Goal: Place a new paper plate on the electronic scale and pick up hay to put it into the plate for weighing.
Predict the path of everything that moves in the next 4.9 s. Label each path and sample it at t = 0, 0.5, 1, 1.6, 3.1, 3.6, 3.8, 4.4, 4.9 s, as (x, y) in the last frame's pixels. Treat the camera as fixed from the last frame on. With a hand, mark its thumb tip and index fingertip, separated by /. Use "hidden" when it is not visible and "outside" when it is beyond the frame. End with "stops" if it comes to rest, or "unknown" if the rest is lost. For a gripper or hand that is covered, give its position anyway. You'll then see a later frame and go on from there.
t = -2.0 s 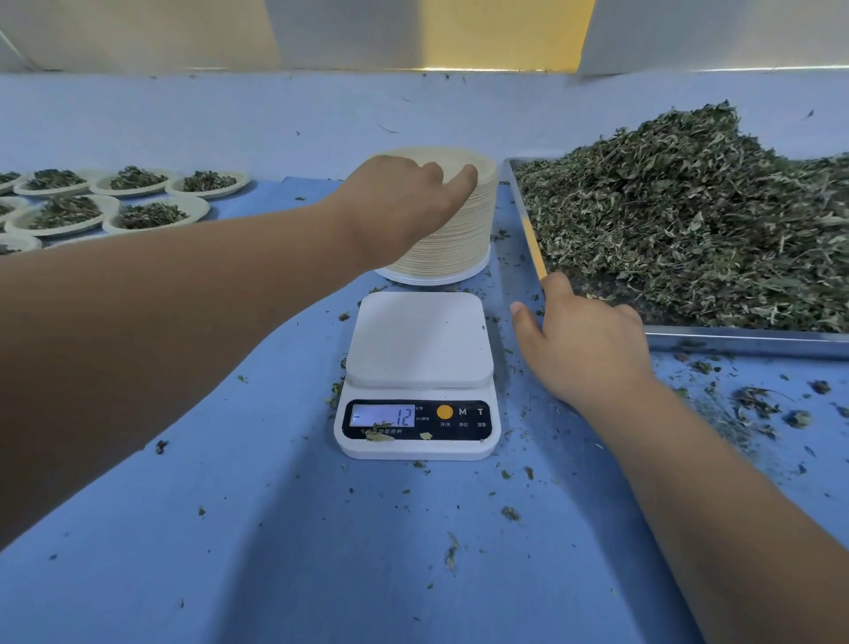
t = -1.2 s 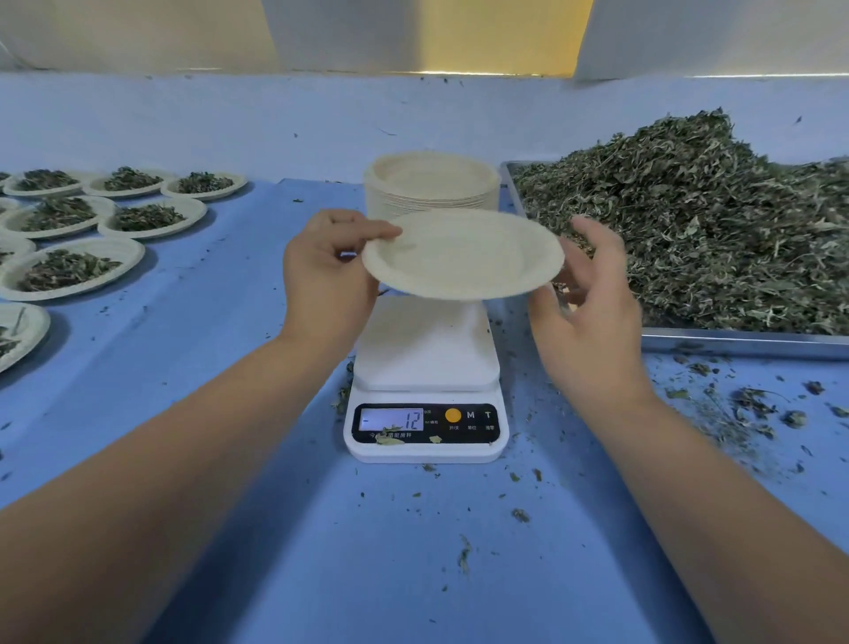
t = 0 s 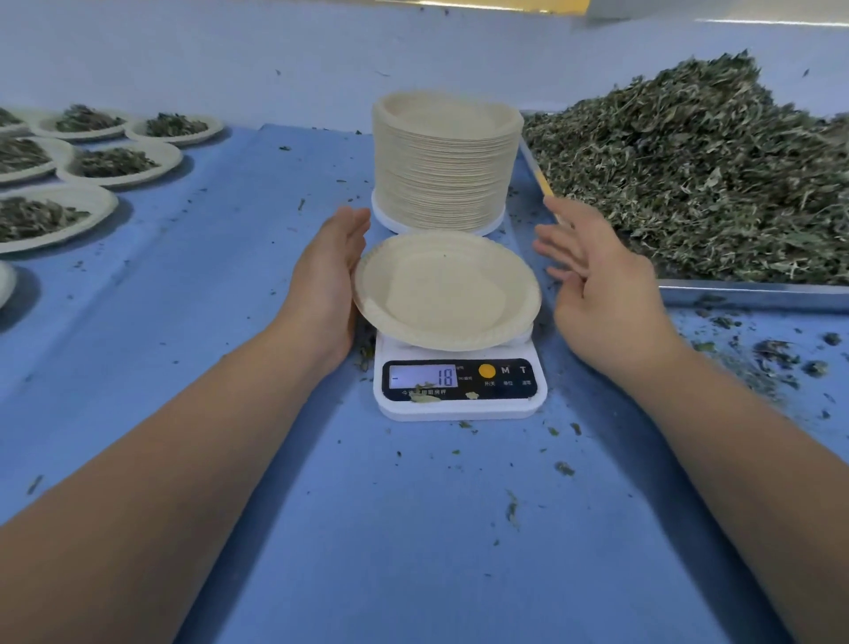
handful of dried hay: hidden hidden hidden hidden (605, 207) (630, 196) (607, 155) (422, 287) (434, 285)
left hand: (350, 209)/(373, 211) (361, 202)/(375, 205) (327, 201)/(362, 197) (325, 201)/(367, 207) (330, 207)/(364, 210) (332, 206)/(368, 212) (335, 208)/(369, 213) (350, 210)/(377, 211) (357, 211)/(391, 224)
right hand: (579, 282)/(548, 204) (577, 283)/(545, 208) (589, 170)/(582, 150) (553, 207)/(552, 195) (590, 191)/(597, 194) (608, 182)/(613, 188) (585, 137)/(582, 145) (393, 274)/(386, 249) (574, 249)/(576, 232)

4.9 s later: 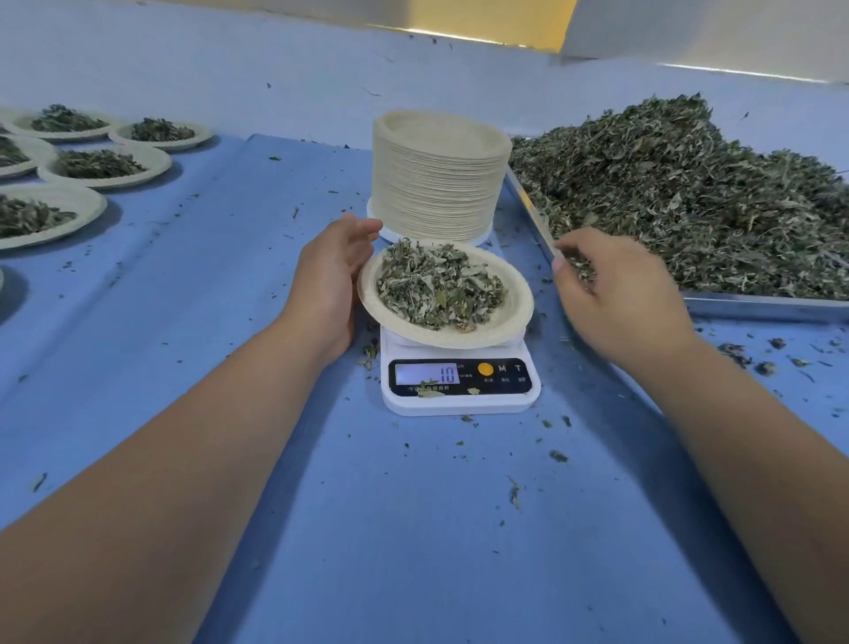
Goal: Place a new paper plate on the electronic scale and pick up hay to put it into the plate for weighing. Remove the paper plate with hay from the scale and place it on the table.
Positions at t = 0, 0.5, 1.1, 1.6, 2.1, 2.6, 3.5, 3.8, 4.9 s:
beige paper plate: (446, 295) (446, 295) (446, 295) (446, 295) (446, 295) (446, 295) (440, 298) (445, 297) (230, 208)
handful of dried hay: (439, 285) (439, 285) (439, 285) (439, 285) (439, 285) (439, 285) (432, 293) (436, 295) (219, 204)
small tuft of dried hay: hidden hidden (424, 260) (453, 220) (479, 218) (603, 241) hidden hidden hidden
left hand: (362, 219)/(393, 232) (381, 223)/(408, 236) (369, 235)/(386, 232) (374, 241)/(389, 242) (370, 240)/(390, 239) (382, 239)/(397, 233) (366, 257)/(386, 242) (370, 246)/(391, 246) (139, 203)/(180, 200)
right hand: (561, 260)/(561, 245) (537, 263)/(537, 239) (397, 259)/(418, 258) (434, 198)/(449, 213) (464, 185)/(472, 203) (588, 231)/(592, 214) (468, 299)/(476, 274) (502, 273)/(514, 277) (246, 251)/(279, 231)

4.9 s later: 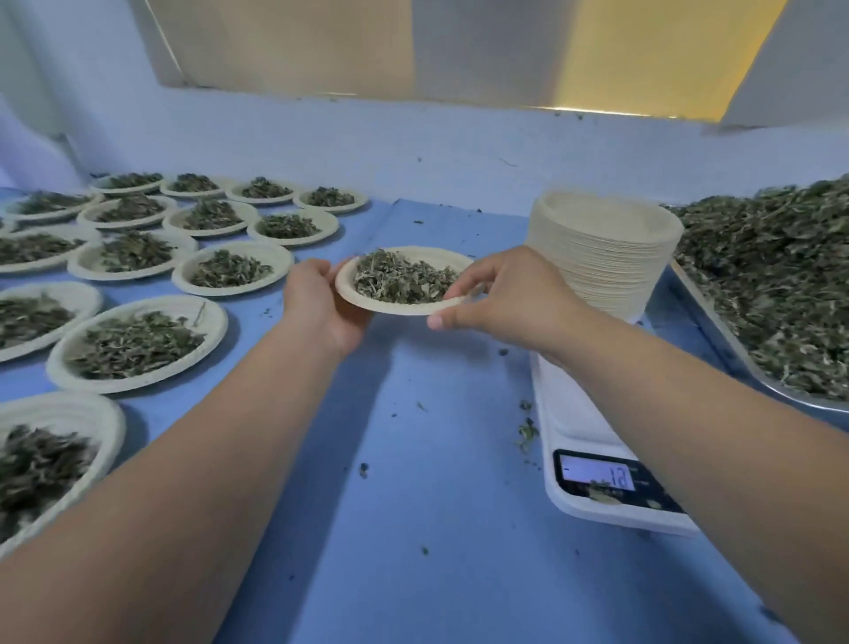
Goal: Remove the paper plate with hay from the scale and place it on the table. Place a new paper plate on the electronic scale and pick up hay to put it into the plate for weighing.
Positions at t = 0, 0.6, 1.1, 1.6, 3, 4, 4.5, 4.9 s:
beige paper plate: (409, 280) (397, 223) (389, 207) (389, 206) (399, 207) stops
handful of dried hay: (403, 277) (393, 220) (386, 203) (387, 203) (397, 203) stops
left hand: (333, 269)/(357, 265) (340, 235)/(357, 236) (339, 237)/(358, 226) (337, 234)/(355, 221) (472, 255)/(494, 239) (626, 232)/(613, 243) (627, 232)/(619, 235) (611, 236)/(608, 244)
right hand: (423, 321)/(449, 303) (392, 241)/(406, 239) (389, 223)/(402, 228) (396, 226)/(419, 215) (511, 284)/(508, 288) (770, 357)/(761, 374) (771, 357)/(758, 373) (770, 357)/(767, 375)

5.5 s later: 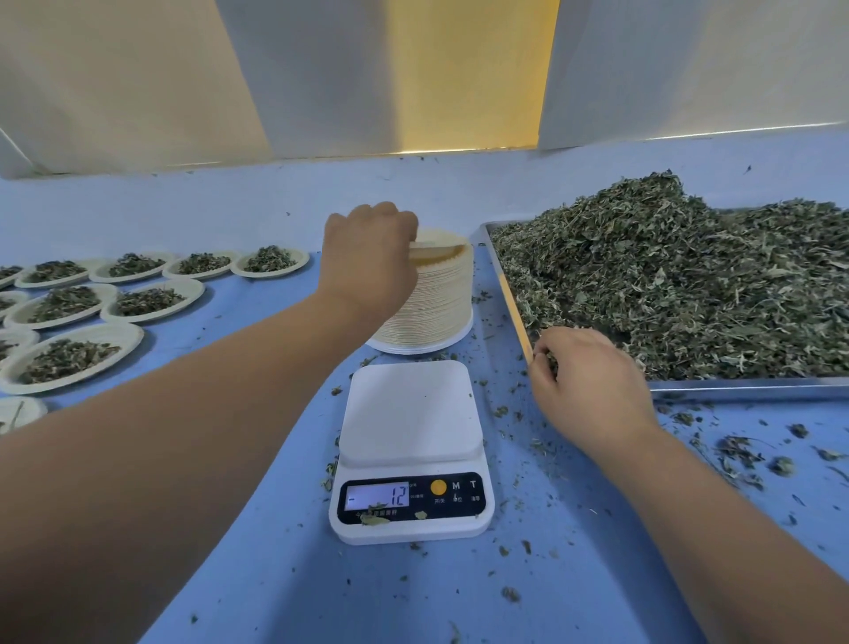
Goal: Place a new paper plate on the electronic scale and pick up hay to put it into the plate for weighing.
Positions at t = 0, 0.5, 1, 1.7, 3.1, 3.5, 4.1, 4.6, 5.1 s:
beige paper plate: (414, 250) (416, 324) (396, 377) (407, 404) stops
handful of dried hay: hidden hidden hidden hidden (327, 392) (336, 443) stops
left hand: (381, 252)/(399, 244) (352, 336)/(348, 310) (333, 377)/(345, 355) (289, 406)/(319, 375) (302, 400)/(328, 375) (304, 399)/(328, 374) (306, 403)/(332, 380) (304, 390)/(331, 376) (311, 401)/(340, 382)
right hand: (547, 354)/(546, 371) (505, 357)/(508, 296) (485, 370)/(468, 347) (517, 334)/(557, 323) (354, 346)/(375, 358) (462, 312)/(474, 322) (526, 351)/(565, 396) (515, 347)/(531, 355) (376, 377)/(384, 378)

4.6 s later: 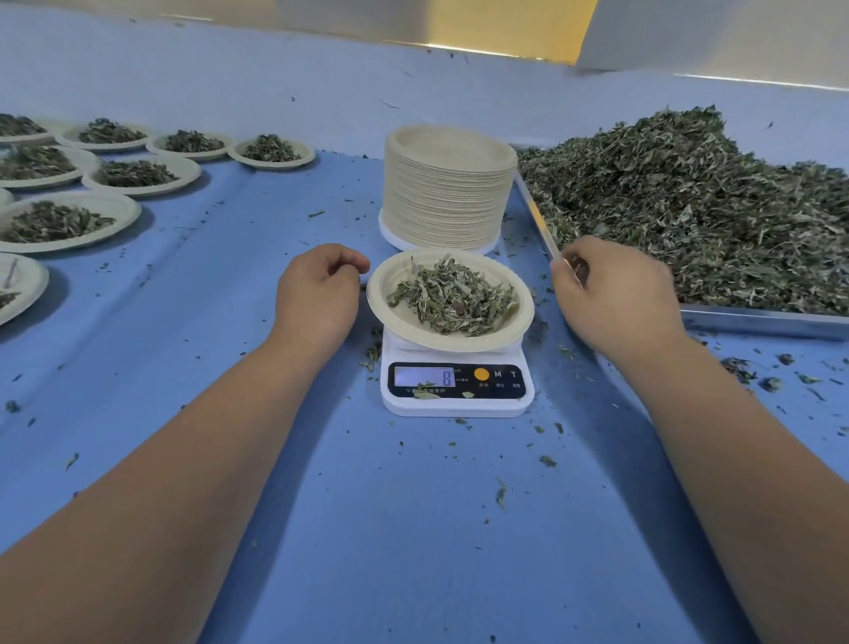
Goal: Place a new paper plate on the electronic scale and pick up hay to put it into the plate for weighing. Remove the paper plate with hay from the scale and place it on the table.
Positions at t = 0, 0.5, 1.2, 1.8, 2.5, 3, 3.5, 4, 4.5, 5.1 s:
beige paper plate: (450, 300) (450, 300) (450, 300) (450, 300) (450, 300) (450, 300) (450, 300) (450, 300) (448, 298) (273, 233)
handful of dried hay: (452, 296) (452, 296) (452, 296) (452, 296) (452, 296) (452, 296) (455, 307) (449, 299) (443, 298) (273, 233)
small tuft of dried hay: hidden (444, 273) (456, 220) (484, 206) (546, 198) hidden hidden hidden hidden hidden
left hand: (340, 278)/(368, 268) (347, 290)/(376, 275) (350, 291)/(374, 273) (352, 289)/(378, 273) (341, 261)/(368, 256) (446, 284)/(469, 267) (431, 283)/(444, 298) (378, 237)/(411, 234) (370, 236)/(381, 245) (199, 225)/(239, 214)
right hand: (561, 256)/(569, 268) (425, 269)/(428, 272) (445, 196)/(443, 211) (482, 177)/(478, 192) (507, 169)/(520, 214) (525, 233)/(518, 239) (475, 295)/(459, 292) (505, 278)/(494, 268) (499, 270)/(506, 281) (276, 264)/(328, 249)

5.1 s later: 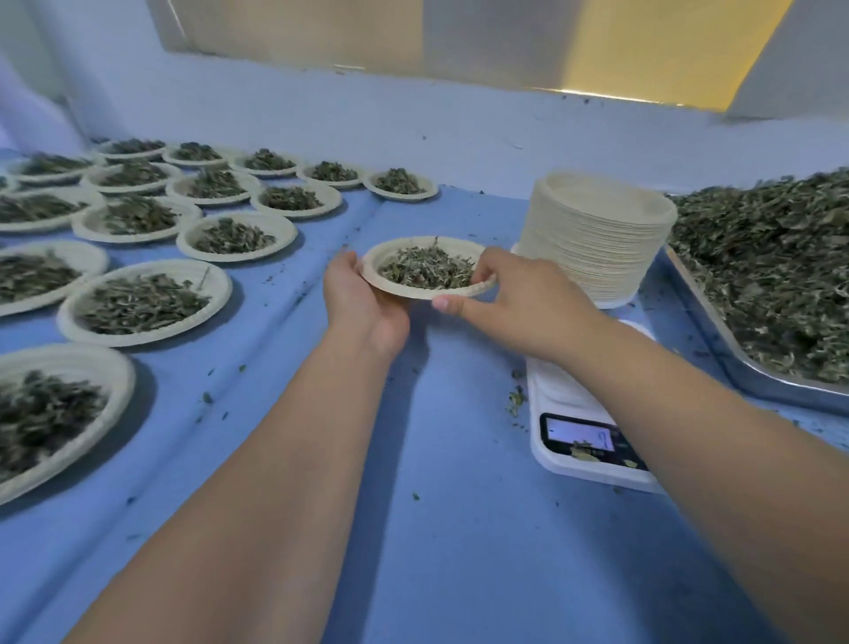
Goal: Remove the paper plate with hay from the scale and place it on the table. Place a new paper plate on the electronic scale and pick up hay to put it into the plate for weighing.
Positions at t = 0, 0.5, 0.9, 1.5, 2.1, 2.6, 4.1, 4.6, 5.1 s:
beige paper plate: (428, 267) (375, 226) (374, 211) stops
beige paper plate: (606, 200) (606, 200) (606, 200) (606, 200) (606, 200) (624, 203) (633, 305) (601, 350) (601, 350)
handful of dried hay: (427, 267) (371, 225) (370, 210) stops
left hand: (362, 253)/(394, 246) (321, 261)/(349, 264) (329, 259)/(358, 252) (365, 243)/(384, 220) (604, 262)/(615, 260) (596, 212)/(604, 217) (556, 292)/(582, 272) (475, 328)/(504, 284) (485, 274)/(510, 278)
right hand: (436, 299)/(478, 287) (366, 244)/(401, 236) (366, 226)/(399, 224) (401, 211)/(398, 213) (707, 313)/(686, 271) (750, 343)/(736, 325) (736, 362)/(733, 329) (722, 299)/(712, 303) (682, 229)/(674, 257)

